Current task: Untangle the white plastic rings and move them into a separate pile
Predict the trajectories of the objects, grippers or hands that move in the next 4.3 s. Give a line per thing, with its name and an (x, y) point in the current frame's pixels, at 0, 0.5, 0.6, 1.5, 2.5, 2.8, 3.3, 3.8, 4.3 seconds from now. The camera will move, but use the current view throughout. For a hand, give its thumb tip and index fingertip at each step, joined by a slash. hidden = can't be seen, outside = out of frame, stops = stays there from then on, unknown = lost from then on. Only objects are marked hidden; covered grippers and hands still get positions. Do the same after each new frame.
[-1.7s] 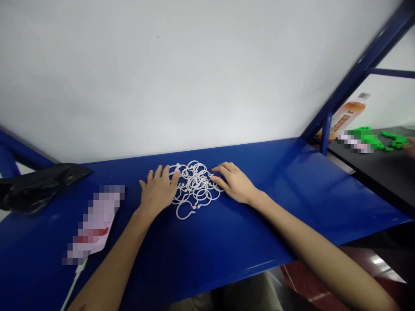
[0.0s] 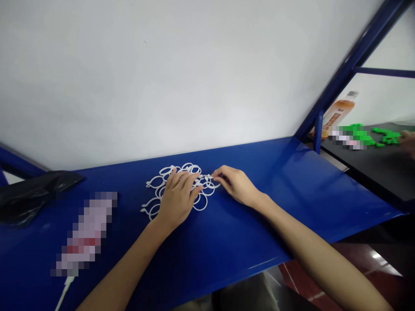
white plastic ring: (211, 181) (207, 184) (206, 184) (205, 196) (256, 167) stops
white plastic ring: hidden hidden hidden hidden (206, 181) (211, 178) (208, 185) (205, 196) (212, 190)
left hand: (202, 187)/(201, 175) (199, 186)/(204, 181) (201, 186)/(203, 182) (198, 184)/(200, 188) (210, 197)/(204, 177) (205, 192)/(203, 179) (201, 185)/(203, 183) (203, 185)/(201, 187) (203, 186)/(202, 183)
right hand: (216, 178)/(214, 177) (211, 185)/(209, 185) (211, 186)/(209, 185) (210, 194)/(203, 196) (210, 179)/(212, 181) (215, 174)/(217, 177) (212, 181)/(208, 174) (207, 193)/(207, 198) (212, 186)/(209, 189)

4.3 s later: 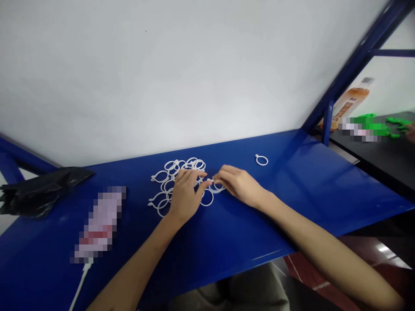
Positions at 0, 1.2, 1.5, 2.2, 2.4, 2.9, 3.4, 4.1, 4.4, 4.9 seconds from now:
white plastic ring: (217, 184) (255, 158) stops
white plastic ring: hidden (217, 182) (213, 177) (210, 193) (209, 195) (259, 151) (252, 163) stops
white plastic ring: hidden hidden hidden hidden hidden (202, 195) (202, 195) (213, 188) (213, 193) (235, 160)
left hand: (209, 180)/(207, 177) (207, 179)/(211, 170) (204, 176)/(204, 179) (204, 177)/(203, 186) (206, 181)/(205, 190) (192, 182)/(199, 183) (202, 185)/(202, 187) (205, 182)/(208, 183) (203, 182)/(206, 186) (210, 189)/(204, 185)
right hand: (217, 180)/(215, 183) (217, 176)/(214, 175) (216, 182)/(210, 171) (214, 189)/(211, 192) (214, 195)/(208, 196) (261, 147)/(259, 146) (216, 182)/(214, 173) (213, 184)/(216, 185) (214, 188)/(217, 191) (238, 155)/(235, 156)

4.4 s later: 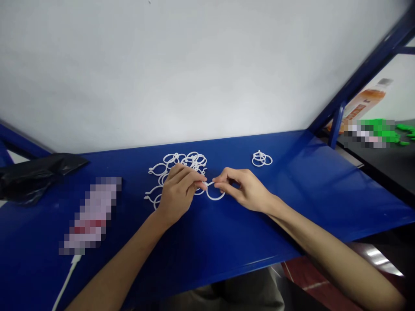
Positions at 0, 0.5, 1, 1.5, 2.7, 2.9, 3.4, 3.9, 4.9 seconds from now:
white plastic ring: (215, 191) (240, 157) (256, 155) stops
white plastic ring: hidden hidden hidden (212, 179) (217, 175) (214, 178) (214, 187) (259, 144) (257, 151)
left hand: (205, 178)/(208, 183) (210, 186)/(204, 181) (207, 184)/(208, 179) (218, 191)/(220, 180) (207, 177)/(205, 181) (210, 179)/(205, 182) (210, 177)/(207, 181) (220, 194)/(218, 181) (215, 200)/(220, 179)
right hand: (216, 185)/(219, 188) (242, 151)/(240, 153) (259, 147)/(257, 145) (216, 182)/(213, 176) (220, 176)/(213, 169) (221, 173)/(212, 169) (217, 184)/(212, 187) (262, 141)/(260, 140) (261, 146)/(260, 149)

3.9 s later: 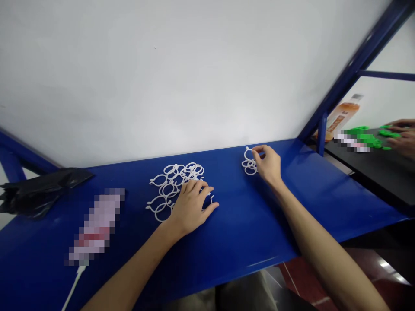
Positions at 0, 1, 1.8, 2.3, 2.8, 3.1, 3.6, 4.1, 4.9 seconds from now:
white plastic ring: hidden (208, 201) (207, 187) (210, 201) (251, 158) (258, 163) stops
left hand: (217, 202)/(214, 190) (212, 208)/(216, 188) (212, 192)/(207, 178) (208, 189)/(206, 196) (204, 192)/(203, 186) (200, 192)/(204, 189) (201, 189)/(203, 181) (211, 195)/(208, 195) (212, 195)/(208, 174)
right hand: (253, 151)/(252, 150) (254, 155)/(253, 158) (211, 184)/(211, 186) (211, 195)/(210, 200) (253, 155)/(248, 154) (261, 160)/(261, 161) (260, 154)/(263, 155) (206, 191)/(209, 198) (215, 182)/(213, 179)

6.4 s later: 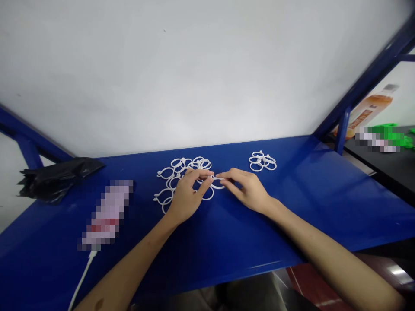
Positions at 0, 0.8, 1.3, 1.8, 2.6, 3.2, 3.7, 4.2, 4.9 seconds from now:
white plastic ring: (219, 181) (221, 187) (265, 162) (265, 170) stops
white plastic ring: hidden hidden hidden hidden (221, 190) (221, 190) (270, 161) (275, 166) (277, 171)
left hand: (210, 178)/(213, 174) (215, 183)/(213, 180) (207, 184)/(211, 181) (205, 177)/(206, 171) (219, 186)/(220, 183) (210, 182)/(213, 180) (212, 186)/(212, 185) (207, 187)/(210, 188) (217, 187)/(214, 184)
right hand: (223, 182)/(215, 179) (223, 181)/(216, 182) (269, 159)/(266, 159) (266, 158)/(264, 157) (224, 183)/(214, 180) (224, 186)/(214, 181) (272, 158)/(271, 157) (271, 155)/(271, 152) (221, 187)/(215, 187)

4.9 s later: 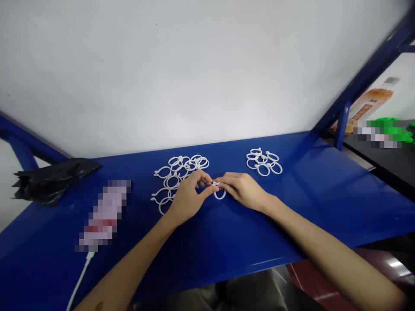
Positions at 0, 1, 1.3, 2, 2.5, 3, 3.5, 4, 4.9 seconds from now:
white plastic ring: (219, 191) (269, 155) (269, 156) (271, 158) (271, 158) (271, 158) (271, 158) hidden hidden
white plastic ring: hidden hidden hidden (218, 185) (221, 186) (218, 184) (216, 193) (268, 155) (264, 159)
white plastic ring: hidden hidden hidden hidden hidden hidden hidden (205, 168) (212, 180)
left hand: (214, 185)/(212, 183) (200, 183)/(202, 181) (203, 184)/(208, 182) (214, 188)/(222, 193) (212, 182)/(213, 181) (211, 177)/(207, 181) (213, 182)/(209, 187) (208, 181)/(205, 172) (213, 186)/(212, 187)
right hand: (219, 186)/(213, 186) (272, 150)/(272, 149) (271, 149)/(270, 150) (222, 180)/(214, 176) (220, 179)/(216, 179) (220, 178)/(215, 178) (219, 189)/(213, 192) (270, 151)/(267, 152) (217, 183)/(215, 181)

